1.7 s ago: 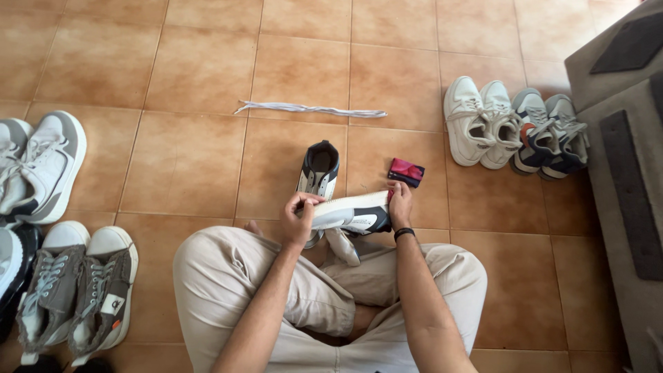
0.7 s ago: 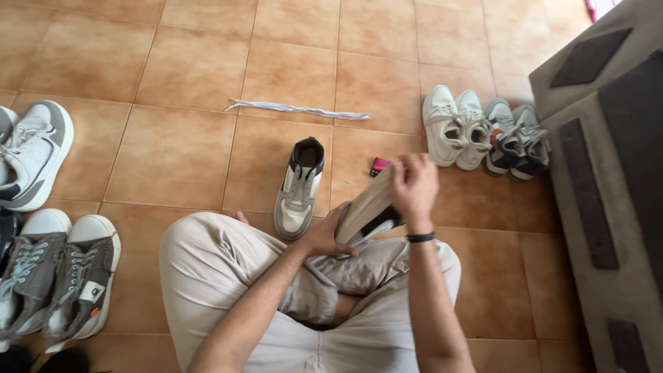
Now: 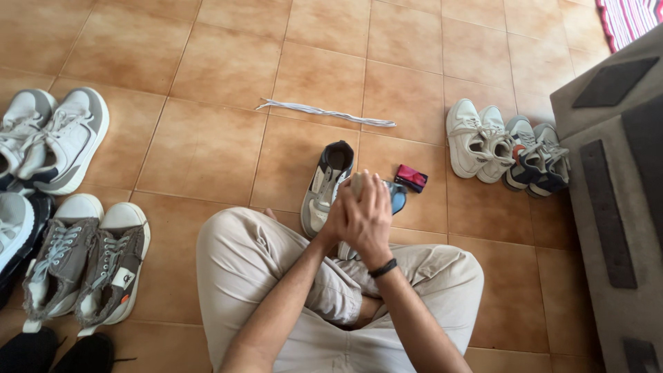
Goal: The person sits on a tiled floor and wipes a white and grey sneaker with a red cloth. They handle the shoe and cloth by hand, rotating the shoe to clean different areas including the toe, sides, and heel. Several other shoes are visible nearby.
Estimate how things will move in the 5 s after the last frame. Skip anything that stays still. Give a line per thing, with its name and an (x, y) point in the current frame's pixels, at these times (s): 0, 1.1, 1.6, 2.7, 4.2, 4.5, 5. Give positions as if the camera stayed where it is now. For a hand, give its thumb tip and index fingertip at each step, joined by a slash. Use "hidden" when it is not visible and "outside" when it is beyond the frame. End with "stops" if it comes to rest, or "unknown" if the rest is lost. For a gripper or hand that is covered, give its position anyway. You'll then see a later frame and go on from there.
white and grey sneaker with blue heel: (373, 202) (365, 225) (361, 232) (374, 227) (378, 236) (369, 238) (370, 224)
left hand: (369, 213)/(355, 178) (368, 212)/(363, 185) (374, 234)/(357, 183) (373, 221)/(366, 191) (375, 233)/(370, 196) (373, 252)/(375, 202) (356, 223)/(364, 194)
right hand: (341, 200)/(346, 184) (337, 202)/(337, 185) (341, 176)/(349, 169) (343, 207)/(347, 192) (354, 201)/(354, 187) (366, 201)/(361, 196) (388, 186)/(379, 185)

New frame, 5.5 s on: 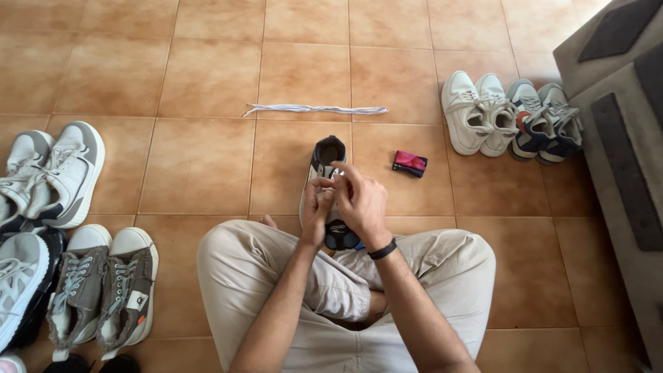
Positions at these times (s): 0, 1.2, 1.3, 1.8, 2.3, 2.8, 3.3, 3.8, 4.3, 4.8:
white and grey sneaker with blue heel: (339, 220) (327, 213) (330, 215) (328, 212) (329, 215) (334, 212) (329, 213) (337, 213) (331, 211) (331, 217)
red wiping cloth: hidden (347, 199) (346, 199) (337, 195) hidden hidden hidden hidden (352, 190) (359, 192)
left hand: (328, 190)/(332, 182) (307, 185)/(316, 187) (309, 186)/(317, 189) (308, 185)/(318, 187) (309, 189)/(318, 189) (304, 187)/(314, 189) (306, 187)/(317, 190) (304, 188)/(314, 189) (302, 188)/(312, 189) (297, 194)/(305, 190)
right hand: (338, 176)/(334, 165) (352, 173)/(339, 165) (355, 175)/(343, 168) (344, 171)/(331, 160) (348, 176)/(340, 165) (371, 184)/(363, 181) (348, 173)/(336, 164) (379, 187)/(369, 181) (359, 182)/(347, 176) (374, 190)/(364, 187)

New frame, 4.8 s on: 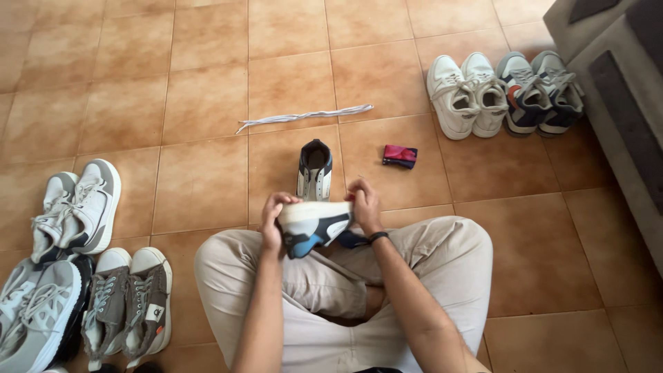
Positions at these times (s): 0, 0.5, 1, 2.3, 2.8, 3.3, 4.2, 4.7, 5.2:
white and grey sneaker with blue heel: (314, 225) (310, 234) (321, 225) (323, 237) (358, 208) (350, 210) (350, 233) (357, 227) (361, 233)
red wiping cloth: (344, 197) (354, 199) (362, 200) (369, 200) hidden hidden hidden hidden hidden
left hand: (278, 207)/(286, 202) (294, 210)/(290, 215) (291, 206)/(288, 216) (310, 221)/(296, 207) (337, 242)/(321, 205) (368, 237)/(321, 182) (345, 230)/(328, 183) (350, 223)/(341, 189) (350, 227)/(338, 189)
right hand: (361, 193)/(352, 192) (341, 206)/(329, 202) (368, 191)/(358, 192) (375, 193)/(365, 189) (417, 144)/(404, 148) (347, 184)/(344, 185) (317, 189)/(307, 178) (310, 230)/(301, 220) (315, 197)/(311, 197)

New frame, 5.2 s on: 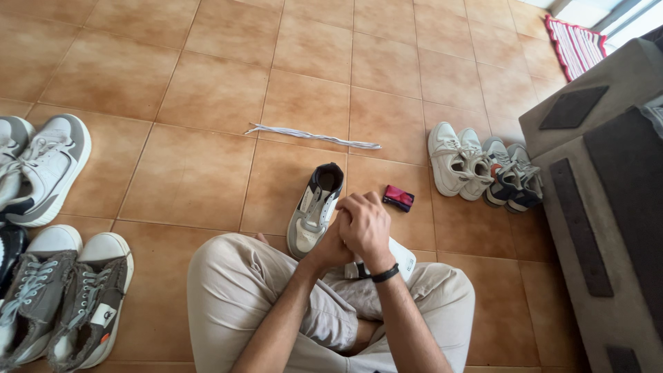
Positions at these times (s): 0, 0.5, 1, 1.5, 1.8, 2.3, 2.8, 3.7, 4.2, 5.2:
white and grey sneaker with blue heel: (379, 254) (372, 251) (377, 250) (369, 239) (355, 231) (352, 196) (343, 193) (327, 187) (329, 197) (299, 184)
left hand: (363, 247)/(358, 209) (362, 256)/(357, 204) (366, 240)/(360, 204) (360, 247)/(363, 199) (354, 222)/(368, 193) (356, 191)/(360, 174) (341, 173)/(336, 179) (316, 172)/(317, 177) (306, 171)/(315, 180) (283, 156)/(287, 151)
right hand: (346, 210)/(340, 209) (352, 213)/(346, 208) (351, 218)/(343, 205) (364, 191)/(353, 185) (374, 192)/(359, 185) (371, 170)/(361, 166) (358, 177)/(346, 170) (341, 173)/(328, 171) (341, 183)/(334, 182) (314, 176)/(303, 174)

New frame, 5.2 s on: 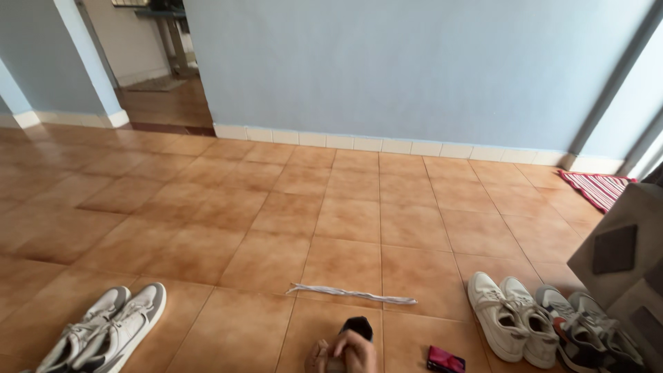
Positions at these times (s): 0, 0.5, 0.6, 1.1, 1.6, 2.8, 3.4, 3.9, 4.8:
white and grey sneaker with blue heel: (337, 365) (345, 358) (347, 356) outside outside outside outside outside outside
left hand: (321, 331)/(325, 324) (324, 327)/(333, 336) (324, 328)/(335, 336) (318, 356)/(320, 344) (319, 365)/(328, 367) outside outside outside outside
right hand: (353, 355)/(340, 354) (367, 338)/(362, 342) (365, 342)/(362, 347) (375, 361)/(365, 360) outside outside outside outside outside

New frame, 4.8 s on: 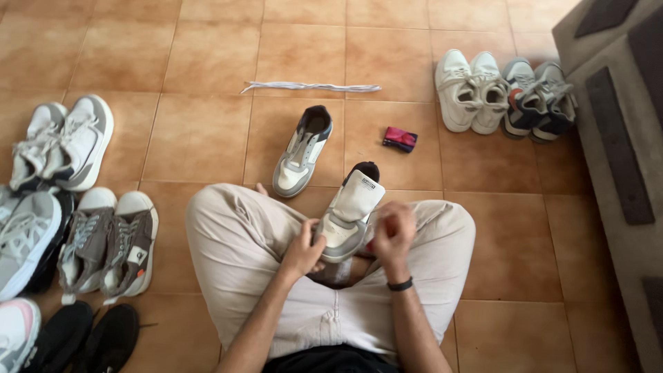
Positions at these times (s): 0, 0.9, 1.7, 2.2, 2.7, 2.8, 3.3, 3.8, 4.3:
red wiping cloth: (387, 228) (371, 202) hidden hidden (342, 172) (340, 178) (338, 174) (338, 221) (351, 193)
left hand: (324, 236)/(320, 224) (354, 203)/(352, 184) (345, 212)/(349, 184) (344, 210)/(350, 187) (326, 182)/(345, 180) (321, 180)/(345, 178) (327, 180)/(350, 180) (320, 175)/(346, 172) (338, 184)/(347, 179)
right hand: (383, 214)/(384, 203) (367, 178)/(370, 170) (320, 169)/(317, 157) (325, 183)/(320, 167) (333, 177)/(350, 149) (327, 189)/(351, 159) (339, 188)/(342, 164) (343, 224)/(340, 212) (356, 193)/(358, 172)

